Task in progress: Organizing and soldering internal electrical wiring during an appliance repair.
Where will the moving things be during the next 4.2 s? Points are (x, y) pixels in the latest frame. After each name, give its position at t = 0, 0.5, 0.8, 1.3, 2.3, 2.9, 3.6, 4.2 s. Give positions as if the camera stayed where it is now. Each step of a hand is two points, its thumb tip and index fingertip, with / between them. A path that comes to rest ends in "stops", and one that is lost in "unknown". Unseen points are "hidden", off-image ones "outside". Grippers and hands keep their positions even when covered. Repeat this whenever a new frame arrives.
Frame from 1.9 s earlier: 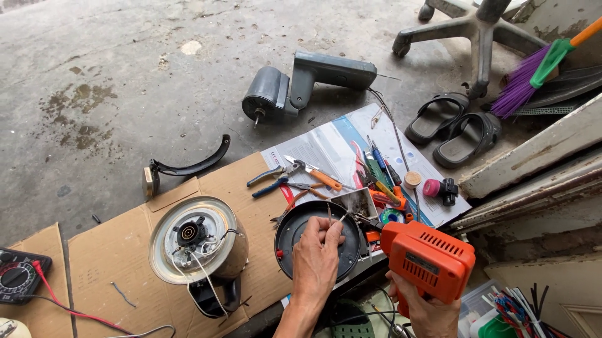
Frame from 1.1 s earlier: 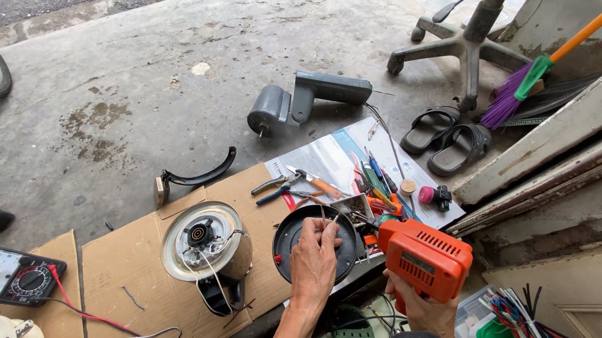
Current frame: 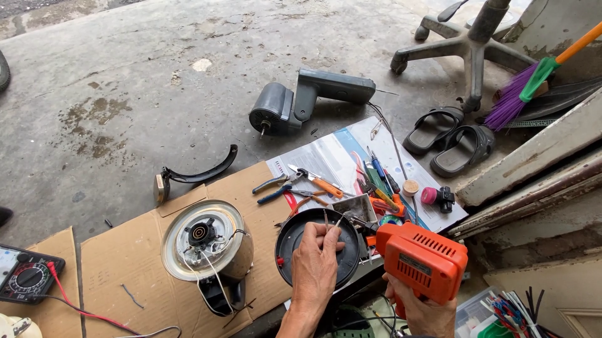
orange soldering gun: (420, 262) (420, 262) (420, 261) (422, 262) (404, 226) (432, 271) stops
round black kettle base with cord: (317, 249) (317, 250) (317, 251) (332, 260) (289, 283) (335, 297) stops
left hand: (337, 231)/(336, 235) (335, 232)/(334, 236) (336, 233)/(334, 236) (327, 232)/(335, 238) (298, 272)/(302, 277) (320, 270)/(333, 272) (330, 275)/(345, 280) (331, 276)/(346, 279)
right hand: (395, 280)/(409, 254) (395, 281)/(410, 253) (394, 280)/(410, 253) (396, 279)/(409, 252) (385, 241)/(385, 255) (402, 285)/(397, 274) (412, 292)/(409, 282) (411, 289)/(407, 277)

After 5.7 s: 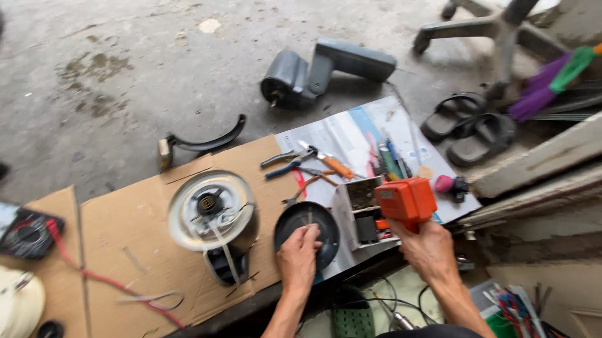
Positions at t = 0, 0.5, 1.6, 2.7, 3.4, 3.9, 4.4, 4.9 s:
orange soldering gun: (406, 202) (401, 196) outside (460, 191) (413, 206) (403, 213) (399, 210) (409, 207)
round black kettle base with cord: (307, 237) (307, 238) (318, 227) stops
blue solder wire spool: hidden hidden hidden (339, 229) (341, 234) (349, 238) (339, 251) (335, 243)
left hand: (313, 229)/(318, 230) (317, 235)/(313, 231) (418, 204)/(415, 199) (319, 227)/(349, 224) (333, 236)/(344, 225) (336, 238)/(348, 234) (335, 246)/(341, 239) (328, 241)/(333, 229)
right hand: (392, 223)/(401, 233) (388, 217)/(400, 228) (553, 130)/(557, 124) (416, 213)/(413, 196) (379, 235)/(379, 206) (372, 240)/(379, 206) (373, 246)/(371, 217) (381, 235)/(374, 202)

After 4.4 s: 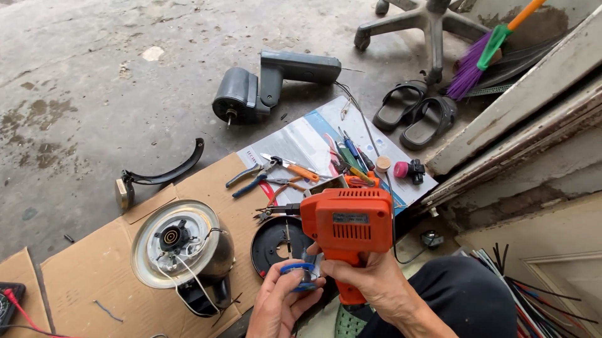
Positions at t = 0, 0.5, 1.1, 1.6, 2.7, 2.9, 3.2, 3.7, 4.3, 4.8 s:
orange soldering gun: (346, 226) (354, 222) (368, 214) (368, 214) (365, 218) (381, 213) (368, 229) (343, 241) stops
blue solder wire spool: (300, 276) (293, 270) (304, 275) (318, 302) (283, 317) (262, 309) (260, 298) (261, 266) stops
left hand: (294, 272)/(301, 262) (283, 270)/(290, 254) (318, 288)/(308, 259) (316, 277)/(331, 288) (272, 282)/(296, 276) (245, 283)/(269, 274) (242, 273)/(264, 266) (252, 242)/(262, 234) (255, 244)/(264, 239) (256, 243)/(265, 239)
right hand: (326, 268)/(321, 237) (330, 257)/(322, 221) (348, 238)/(333, 213) (347, 240)/(334, 218) (335, 247)/(334, 215) (346, 237)/(345, 210) (338, 255)/(338, 241) (322, 261)/(323, 259) stops

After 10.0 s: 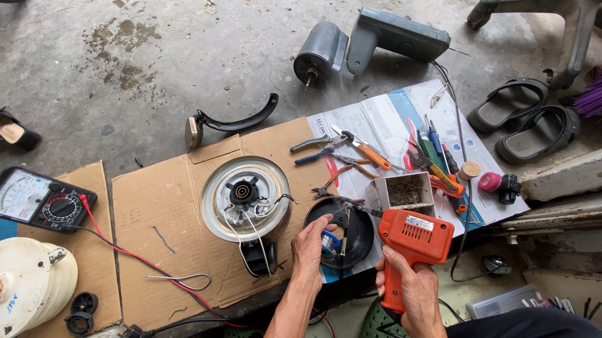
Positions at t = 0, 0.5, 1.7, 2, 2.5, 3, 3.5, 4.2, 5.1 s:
orange soldering gun: (413, 241) (418, 241) (459, 234) (443, 216) (465, 220) (482, 226) (457, 271) (447, 269) (441, 270)
round black kettle base with cord: (340, 233) (340, 233) (340, 233) (340, 233) (339, 234) (361, 256) (351, 284) (339, 280) (355, 290)
blue solder wire spool: (329, 244) (324, 242) (194, 251) stops
left hand: (325, 219)/(333, 218) (313, 219)/(327, 218) (240, 296)/(232, 291) (340, 257)/(321, 243) (336, 228)/(342, 229) (335, 241)/(336, 232) (329, 262)/(344, 265) (330, 272)/(343, 261) (371, 290)/(368, 277)
right hand: (389, 250)/(387, 247) (394, 248)/(392, 240) (426, 240)/(425, 241) (415, 233)/(417, 247) (431, 229)/(431, 234) (444, 231)/(450, 219) (426, 292)/(430, 264) (411, 282)/(404, 268) (400, 287)/(406, 252)

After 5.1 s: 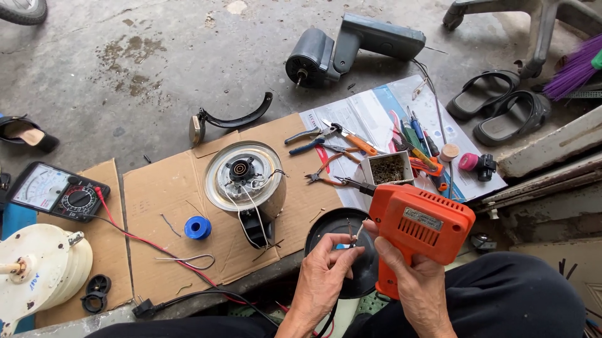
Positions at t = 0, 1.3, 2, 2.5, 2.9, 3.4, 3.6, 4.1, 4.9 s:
orange soldering gun: (417, 228) (428, 234) (431, 234) (417, 235) stops
left hand: (357, 254)/(356, 245) (345, 235)/(352, 230) (316, 232)/(329, 238) (321, 237)/(332, 240) stops
right hand: (381, 246)/(386, 216) (389, 248)/(399, 221) (404, 256)/(402, 238) (402, 253)/(393, 245) (403, 249)/(397, 266) (402, 250)/(397, 261) (403, 250)/(398, 261) (404, 250)/(398, 251) (403, 248)/(397, 257)

